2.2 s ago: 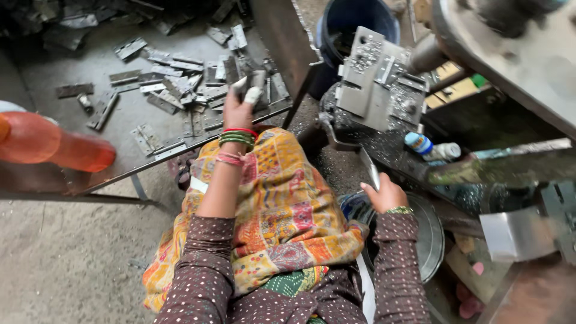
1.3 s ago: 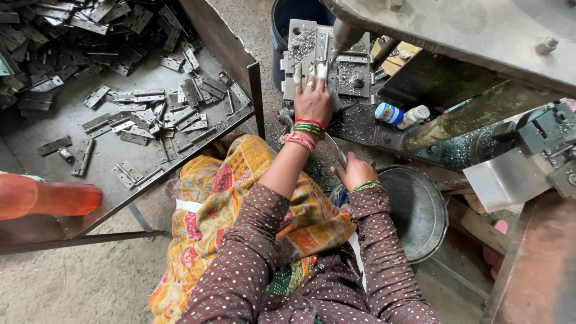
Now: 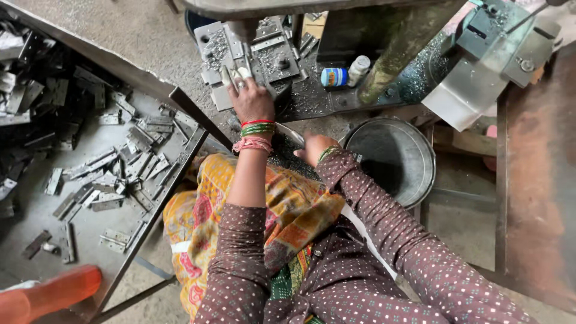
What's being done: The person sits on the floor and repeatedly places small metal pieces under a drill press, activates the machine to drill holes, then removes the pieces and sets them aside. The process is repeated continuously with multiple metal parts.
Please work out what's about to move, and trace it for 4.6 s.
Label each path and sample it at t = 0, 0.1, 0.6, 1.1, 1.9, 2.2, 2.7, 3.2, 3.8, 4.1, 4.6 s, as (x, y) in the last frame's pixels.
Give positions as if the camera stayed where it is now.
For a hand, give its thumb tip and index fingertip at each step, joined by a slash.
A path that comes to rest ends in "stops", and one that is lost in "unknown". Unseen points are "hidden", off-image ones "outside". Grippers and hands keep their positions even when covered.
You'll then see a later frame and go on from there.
metal drill press lever handle: (291, 134) (287, 138) (266, 130) (287, 146) (307, 156) (303, 136) (305, 150) (299, 146) (298, 158) (296, 146) (296, 146)
small steel hinge: (235, 47) (230, 50) (211, 57) (230, 74) (236, 59) (232, 57) (241, 57) (235, 59) stops
left hand: (259, 88)/(254, 86) (253, 86)/(246, 86) (225, 87)/(216, 87) (246, 113)/(237, 103) (258, 90)/(257, 88) (257, 87)/(252, 89) (265, 89)/(264, 88) (257, 96)/(252, 92) (256, 96)/(250, 93) (255, 91)/(245, 84) (253, 94)/(249, 87)
right hand: (299, 154)/(310, 141) (295, 156)/(306, 144) (279, 144)/(284, 142) (289, 161)/(298, 154) (303, 165)/(316, 159) (302, 154)/(319, 143) (300, 165)/(314, 153) (298, 160)/(314, 150) (296, 169)/(308, 162) (299, 164)/(313, 154) (298, 164)/(312, 152)

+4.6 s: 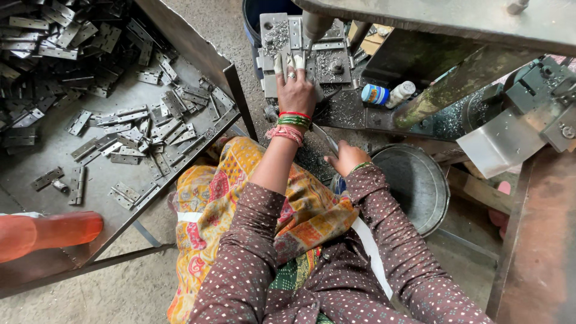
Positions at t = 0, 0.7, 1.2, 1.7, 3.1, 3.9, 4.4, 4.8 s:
small steel hinge: hidden hidden hidden hidden hidden (290, 72) (299, 64) (298, 58)
left hand: (304, 77)/(301, 69) (306, 76)/(302, 77) (299, 64)/(300, 66) (297, 72)/(297, 74) (295, 79)/(296, 82) (299, 85)/(299, 76) (305, 91)/(302, 88) (302, 85)/(301, 82)

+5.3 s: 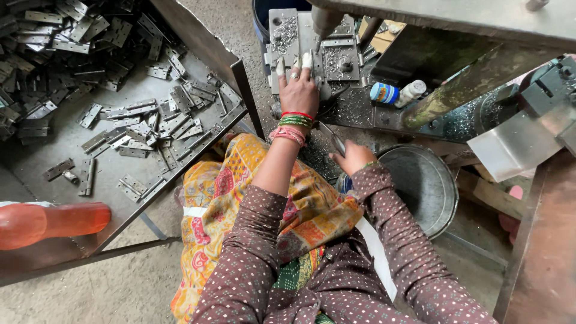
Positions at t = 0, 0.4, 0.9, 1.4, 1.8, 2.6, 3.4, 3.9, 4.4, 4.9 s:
metal drill press lever handle: (334, 140) (333, 146) (333, 151) (333, 153) (344, 135) (361, 127) (374, 119) (370, 119) (366, 107) (366, 102)
small steel hinge: (308, 55) (307, 49) (306, 44) (306, 24) hidden hidden hidden hidden hidden hidden
small steel hinge: hidden hidden hidden hidden hidden (181, 118) (191, 122) (199, 125) (186, 139) (189, 133)
left hand: (311, 83)/(309, 83) (312, 77)/(311, 76) (310, 77)/(309, 76) (309, 62)/(311, 64) (257, 117)/(248, 100) (198, 120)/(199, 119) unknown
right hand: (329, 156)/(347, 152) (332, 161)/(347, 155) (328, 162)/(340, 156) (327, 160)/(339, 158) (339, 152)/(354, 147) (357, 147)/(369, 147) (374, 138)/(392, 130) (368, 135)/(386, 130) (367, 127)/(386, 120) (369, 123)/(389, 119)

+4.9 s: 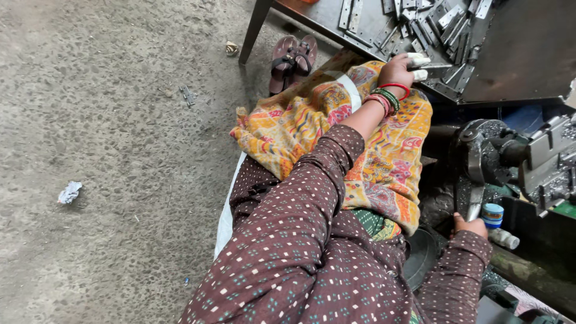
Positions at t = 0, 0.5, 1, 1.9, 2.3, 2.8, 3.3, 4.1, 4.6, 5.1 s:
metal drill press lever handle: (474, 204) (473, 210) (467, 218) (448, 204) (435, 197) (448, 198) (427, 197) (419, 194) stops
small steel hinge: (434, 66) (439, 70) (438, 73) (457, 114) (518, 162) (533, 148) (547, 142) (555, 138) (561, 134) (562, 131)
small steel hinge: (433, 70) (438, 75) (437, 77) (453, 118) (512, 166) hidden hidden hidden hidden hidden
left hand: (435, 66)/(434, 47) (436, 71)/(435, 54) (435, 74)/(436, 56) (441, 111)/(451, 96) (494, 163)/(502, 155) (498, 165)/(500, 159) (499, 164)/(502, 157) (501, 159)/(494, 157) (511, 151)/(502, 151) (513, 143)/(507, 144)
right hand: (455, 213)/(464, 227) (454, 217)/(469, 230) (453, 217)/(450, 220) (430, 207)/(426, 208) (419, 198)/(419, 204) (429, 198)/(432, 210) (410, 196)/(414, 205) (403, 195)/(406, 202) (408, 196)/(407, 204) (407, 197)/(408, 205)

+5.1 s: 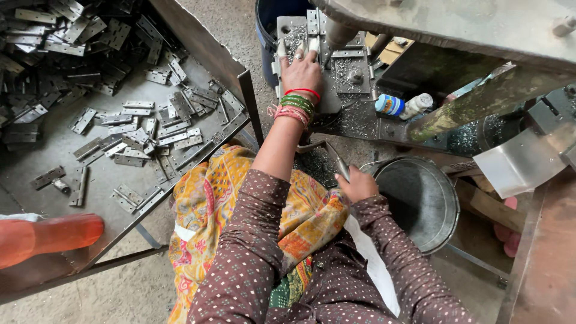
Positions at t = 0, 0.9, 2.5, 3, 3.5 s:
metal drill press lever handle: (340, 164) (337, 163) (367, 160) stops
left hand: (312, 70)/(314, 72) (307, 68)/(311, 72) (314, 111)/(310, 96) (283, 175)/(279, 153) (262, 162)/(255, 143)
right hand: (337, 175)/(351, 174) (333, 175)/(344, 172) (400, 160)/(416, 146) unknown

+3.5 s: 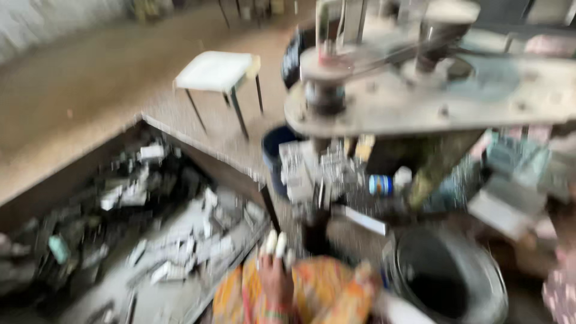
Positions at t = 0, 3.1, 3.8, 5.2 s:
metal drill press lever handle: (364, 221) (364, 221) (351, 216) (343, 234)
small steel hinge: (321, 195) (321, 195) (321, 176) (309, 166)
left hand: (290, 258)/(281, 241) (300, 254)/(290, 236) (322, 189)/(321, 188) (314, 183)/(312, 173)
right hand: outside/(499, 322) (465, 285)/(501, 242) (353, 228)/(370, 231) (352, 254)/(362, 248)

